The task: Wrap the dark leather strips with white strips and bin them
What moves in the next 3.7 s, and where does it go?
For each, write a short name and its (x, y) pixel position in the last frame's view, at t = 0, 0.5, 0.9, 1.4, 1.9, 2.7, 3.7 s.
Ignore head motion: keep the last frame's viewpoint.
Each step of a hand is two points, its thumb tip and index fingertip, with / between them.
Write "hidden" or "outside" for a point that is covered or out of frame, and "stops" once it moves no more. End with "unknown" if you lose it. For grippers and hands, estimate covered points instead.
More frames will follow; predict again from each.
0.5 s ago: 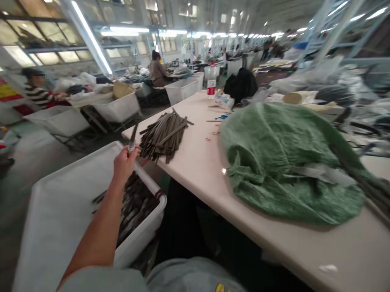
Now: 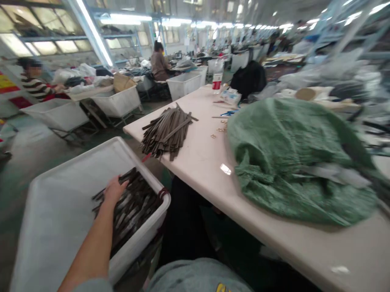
translucent white strip: hidden hidden (336, 171) (328, 143) (337, 212) (353, 230) (329, 193)
left hand: (126, 181)/(119, 176) (233, 155)/(230, 154) (332, 178)/(329, 170) (323, 150)/(319, 154) (331, 208)/(361, 220) unknown

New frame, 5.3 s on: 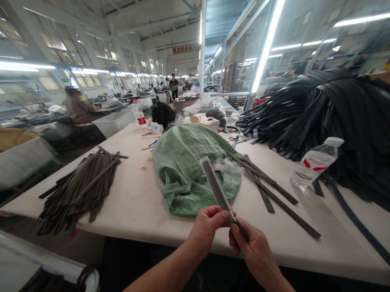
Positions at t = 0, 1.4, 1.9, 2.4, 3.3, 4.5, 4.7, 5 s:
dark leather strip: (245, 235) (277, 204) (291, 211) (274, 197) (260, 245) (248, 278) stops
translucent white strip: hidden hidden hidden (227, 169) (219, 192) (214, 196) stops
right hand: (230, 225)/(228, 236) (263, 196)/(269, 210) (253, 172)/(258, 182) (239, 171)/(242, 174) (231, 207)/(235, 213) (221, 230)/(219, 243) (221, 229)/(219, 242) (221, 227)/(220, 239)

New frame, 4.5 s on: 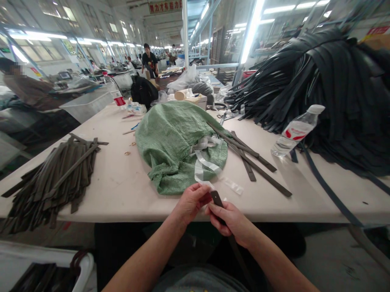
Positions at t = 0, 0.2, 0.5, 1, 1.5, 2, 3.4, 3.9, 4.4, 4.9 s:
dark leather strip: (232, 238) (231, 237) (231, 236) (216, 215) (205, 206) (199, 201) hidden hidden hidden hidden
translucent white strip: (200, 173) (200, 173) (199, 173) (196, 172) (187, 174) (189, 184) hidden hidden hidden hidden
translucent white strip: (210, 165) (210, 165) (210, 165) (210, 165) (210, 165) (210, 165) (210, 165) (208, 163) (208, 167) (199, 175)
left hand: (210, 186)/(208, 189) (209, 186)/(209, 189) (208, 185)/(209, 188) (199, 180)/(199, 182) (198, 187)/(201, 183) (192, 182)/(197, 184) unknown
right hand: (208, 202)/(206, 213) (208, 202)/(206, 212) (208, 200)/(207, 210) (208, 217)/(205, 222) (208, 211)/(204, 224) (202, 208)/(199, 221) (202, 175)/(199, 175) (217, 170)/(219, 172) (209, 164)/(214, 170) (194, 162)/(198, 167)

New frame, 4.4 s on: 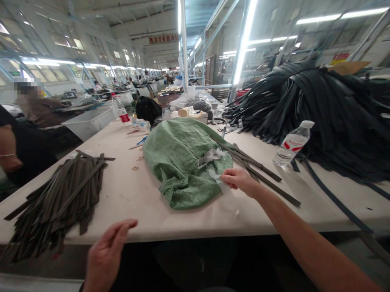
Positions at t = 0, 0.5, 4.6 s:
translucent white strip: (218, 179) (211, 187) (189, 214)
right hand: (220, 176)/(225, 182) (207, 174)/(211, 179) (195, 234)/(197, 247)

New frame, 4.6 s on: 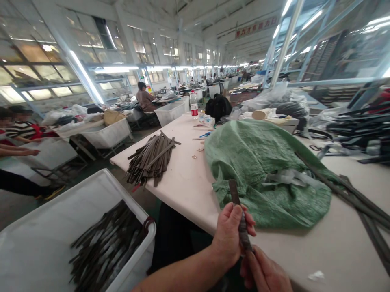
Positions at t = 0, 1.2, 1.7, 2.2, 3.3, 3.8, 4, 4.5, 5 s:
dark leather strip: (245, 239) (276, 255) (112, 198) hidden hidden hidden hidden hidden hidden
dark leather strip: (363, 211) (363, 211) (363, 211) hidden hidden outside outside outside outside
translucent white strip: (243, 227) (269, 259) (114, 195) hidden hidden hidden hidden hidden hidden
translucent white strip: hidden hidden hidden hidden hidden hidden hidden (299, 177) (267, 171)
left hand: (238, 203)/(243, 210) (283, 263)/(285, 291) (121, 194)/(119, 201) (172, 192)/(174, 179) unknown
right hand: (244, 252)/(242, 266) (269, 227)/(258, 242) unknown

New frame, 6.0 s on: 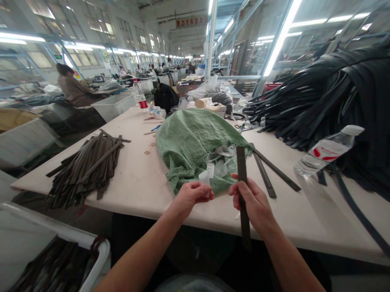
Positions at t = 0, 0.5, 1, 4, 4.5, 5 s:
dark leather strip: (243, 197) (227, 208) (220, 216) hidden hidden hidden
pair of dark leather strips: (269, 171) (269, 171) (269, 171) (269, 171) (268, 163) hidden
translucent white strip: (207, 176) (204, 172) (200, 171) hidden hidden hidden
left hand: (211, 186)/(210, 192) (209, 174)/(210, 178) (206, 180)/(208, 183) unknown
right hand: (238, 182)/(231, 179) (229, 217)/(227, 225) (221, 225)/(216, 228) (262, 167)/(262, 162) (260, 161)/(264, 158) unknown

